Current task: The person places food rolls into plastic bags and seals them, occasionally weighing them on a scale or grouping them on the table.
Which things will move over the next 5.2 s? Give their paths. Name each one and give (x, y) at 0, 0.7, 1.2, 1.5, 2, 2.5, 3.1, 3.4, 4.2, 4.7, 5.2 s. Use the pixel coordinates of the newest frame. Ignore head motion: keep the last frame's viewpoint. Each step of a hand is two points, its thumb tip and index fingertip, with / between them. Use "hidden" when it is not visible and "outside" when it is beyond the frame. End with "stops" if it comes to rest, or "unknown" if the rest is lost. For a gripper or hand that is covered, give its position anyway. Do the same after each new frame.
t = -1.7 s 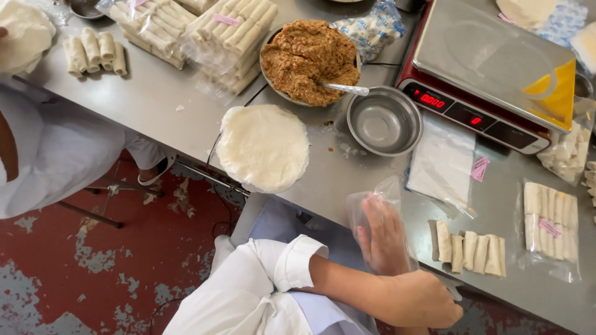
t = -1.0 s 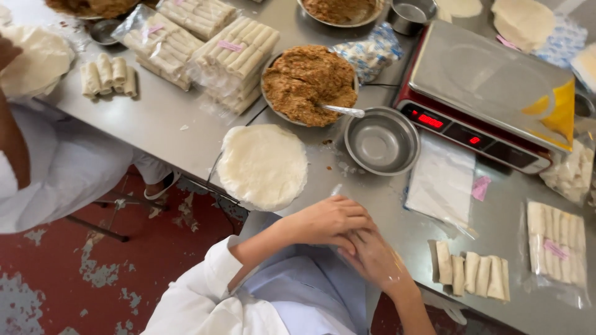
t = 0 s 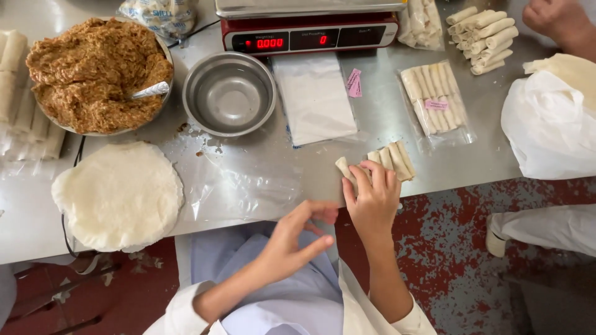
clear plastic bag: (246, 191) (246, 191) (246, 191) (246, 191) (246, 191) (246, 191) (246, 191) (246, 191) (253, 208) (239, 208) (239, 212)
bunch of three spring rolls: (359, 169) (338, 210) (348, 203) (340, 201) (333, 202) (346, 197) (346, 202) (346, 207) (328, 202) (291, 203) (273, 210)
left hand: (334, 240)/(333, 207) (338, 204)/(343, 202) (342, 207)/(345, 175) (339, 205)/(339, 174) (326, 192)/(332, 175) (344, 198)/(343, 169) (343, 201)/(346, 173) (336, 210)/(338, 178) (302, 195)/(299, 190) (290, 194)/(285, 188) (296, 208)/(293, 202)
right hand: (343, 176)/(352, 171) (369, 189)/(372, 179) (362, 208)/(362, 199) (349, 212)/(350, 204) (369, 174)/(377, 158) (358, 202)/(364, 188) (339, 223)/(357, 189) (337, 212)/(351, 189) (319, 209)/(330, 185) (279, 215)/(284, 194) (272, 222)/(274, 214)

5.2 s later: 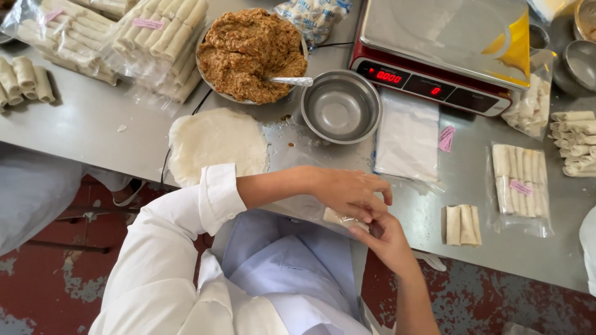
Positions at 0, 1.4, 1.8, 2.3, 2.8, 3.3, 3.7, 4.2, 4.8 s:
clear plastic bag: (321, 207) (317, 204) (312, 197) (305, 193) (306, 191) (303, 191) (315, 194) stops
bunch of three spring rolls: (341, 218) (324, 209) (312, 203) (295, 198) (296, 199) (302, 203) (303, 204) (298, 196) (298, 196)
bunch of three spring rolls: (463, 225) (463, 225) (463, 225) (463, 225) (463, 225) (463, 225) (463, 225) (458, 222) (415, 233)
left hand: (372, 224)/(368, 218) (375, 231)/(369, 226) (375, 236)/(368, 232) (288, 216)/(279, 178) (289, 210)/(282, 176) (306, 227)/(297, 183) (308, 227)/(305, 184) (364, 257)/(375, 221) (426, 243)/(440, 220)
right hand: (345, 228)/(349, 222) (336, 226)/(342, 215) (324, 217)/(334, 202) (300, 220)/(304, 187) (307, 205)/(298, 186) (301, 204)/(293, 185) (347, 228)/(343, 205) (454, 224)/(475, 212) (428, 255)/(429, 243)

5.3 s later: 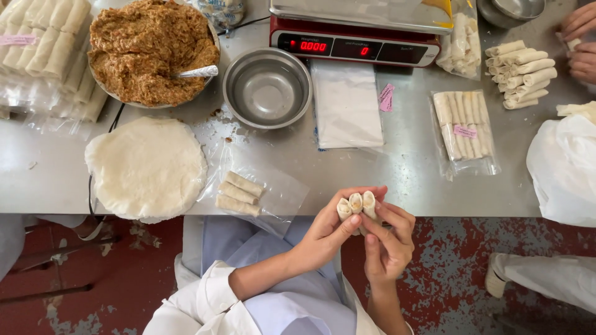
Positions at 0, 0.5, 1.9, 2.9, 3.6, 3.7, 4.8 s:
bunch of three spring rolls: (357, 207) (352, 202) (331, 195) (325, 191) (343, 199) (345, 198) (393, 215)
left hand: (359, 217)/(374, 191) (356, 209)/(365, 182) (326, 183)/(340, 175) (319, 185)/(332, 172) (337, 207)/(326, 162) (334, 203)/(325, 163) (344, 225)/(344, 189)
right hand: (370, 232)/(364, 215) (366, 215)/(367, 205) (343, 210)/(339, 193) (340, 215)/(336, 186) (336, 216)/(355, 187) (338, 213)/(358, 186) (388, 226)/(408, 209)

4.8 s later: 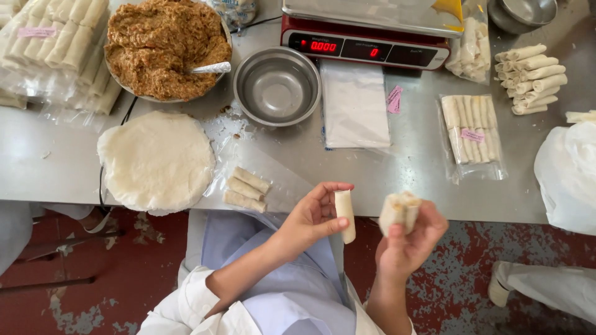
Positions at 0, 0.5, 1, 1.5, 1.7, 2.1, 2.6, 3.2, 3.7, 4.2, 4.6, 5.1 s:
bunch of three spring rolls: (399, 213) (357, 210) (348, 205) (344, 206) (341, 203) (332, 195) (332, 206) (326, 202) (317, 191) (299, 89) (304, 81) (305, 81)
left hand: (349, 222)/(350, 186) (362, 230)/(348, 192) (346, 213)/(353, 180) (344, 211)/(353, 184) (348, 214)/(351, 184) (329, 180)/(341, 164) (343, 205)/(342, 168) (332, 203)/(339, 176) (304, 207)/(310, 156) (211, 208)/(232, 182) (202, 230)/(216, 216) (206, 225)/(217, 214)
right hand: (393, 224)/(413, 208) (361, 223)/(369, 197) (344, 227)/(361, 198) (354, 223)/(364, 198) (356, 223)/(362, 194) (359, 215)/(358, 189) (383, 211)/(374, 186) (334, 231)/(347, 186) (311, 196)/(319, 167) (298, 106)/(290, 78) (311, 93)/(301, 78) (307, 93)/(304, 77)

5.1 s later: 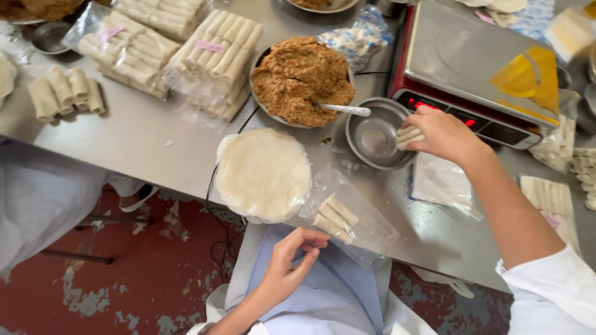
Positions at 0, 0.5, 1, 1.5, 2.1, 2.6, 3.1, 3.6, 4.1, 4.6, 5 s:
clear plastic bag: (349, 219) (349, 219) (353, 220) (340, 227) stops
bunch of three spring rolls: (410, 137) (406, 139) (456, 237) (378, 253) (374, 236) (372, 229) (369, 224) (366, 218) (362, 216) (360, 217) (349, 209)
left hand: (316, 247)/(328, 240) (317, 248)/(327, 241) (342, 227)/(357, 222) (392, 211)/(391, 212) (393, 219)/(386, 218) (392, 224)/(389, 222) (389, 225)/(389, 221) (388, 215)/(383, 222) (392, 225)/(388, 222) stops
right hand: (408, 147)/(405, 132) (405, 150)/(402, 133) (440, 251)/(440, 219) (365, 263)/(378, 235) (361, 243)/(383, 222) (361, 247)/(381, 219) (369, 241)/(387, 225) (381, 256)/(377, 240) (367, 245)/(356, 221) (379, 257)/(377, 231) (365, 259)/(365, 214)

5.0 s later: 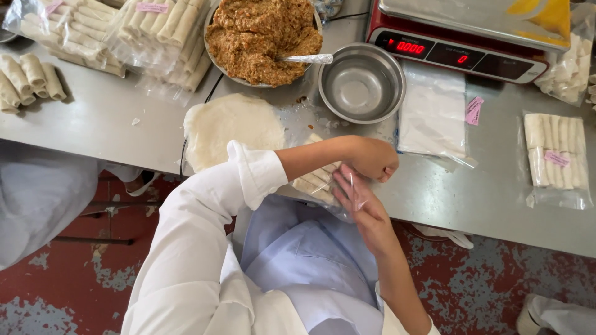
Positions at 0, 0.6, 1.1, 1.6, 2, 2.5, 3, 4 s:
clear plastic bag: (331, 183) (325, 173) (320, 171) (320, 171) (318, 171) (329, 181) stops
bunch of three spring rolls: (312, 185) (311, 180) (303, 174) (304, 177) (302, 177) (319, 188) (316, 184) (315, 185)
bunch of three spring rolls: (328, 166) (318, 151) (315, 148) (316, 150) (314, 150) (324, 160) stops
left hand: (383, 181)/(379, 181) (298, 164)/(298, 151) (278, 185)/(279, 170) (290, 187)/(286, 162) (277, 185)/(271, 161) (286, 191)/(289, 177) (284, 188)/(292, 177) (305, 193)/(295, 162)
right hand: (349, 215)/(346, 169) (336, 224)/(336, 201) (328, 213)/(315, 201) (325, 216)/(322, 195) (316, 222)/(320, 201) (343, 224)/(342, 211) (335, 213)/(328, 208) (348, 200)/(335, 192)

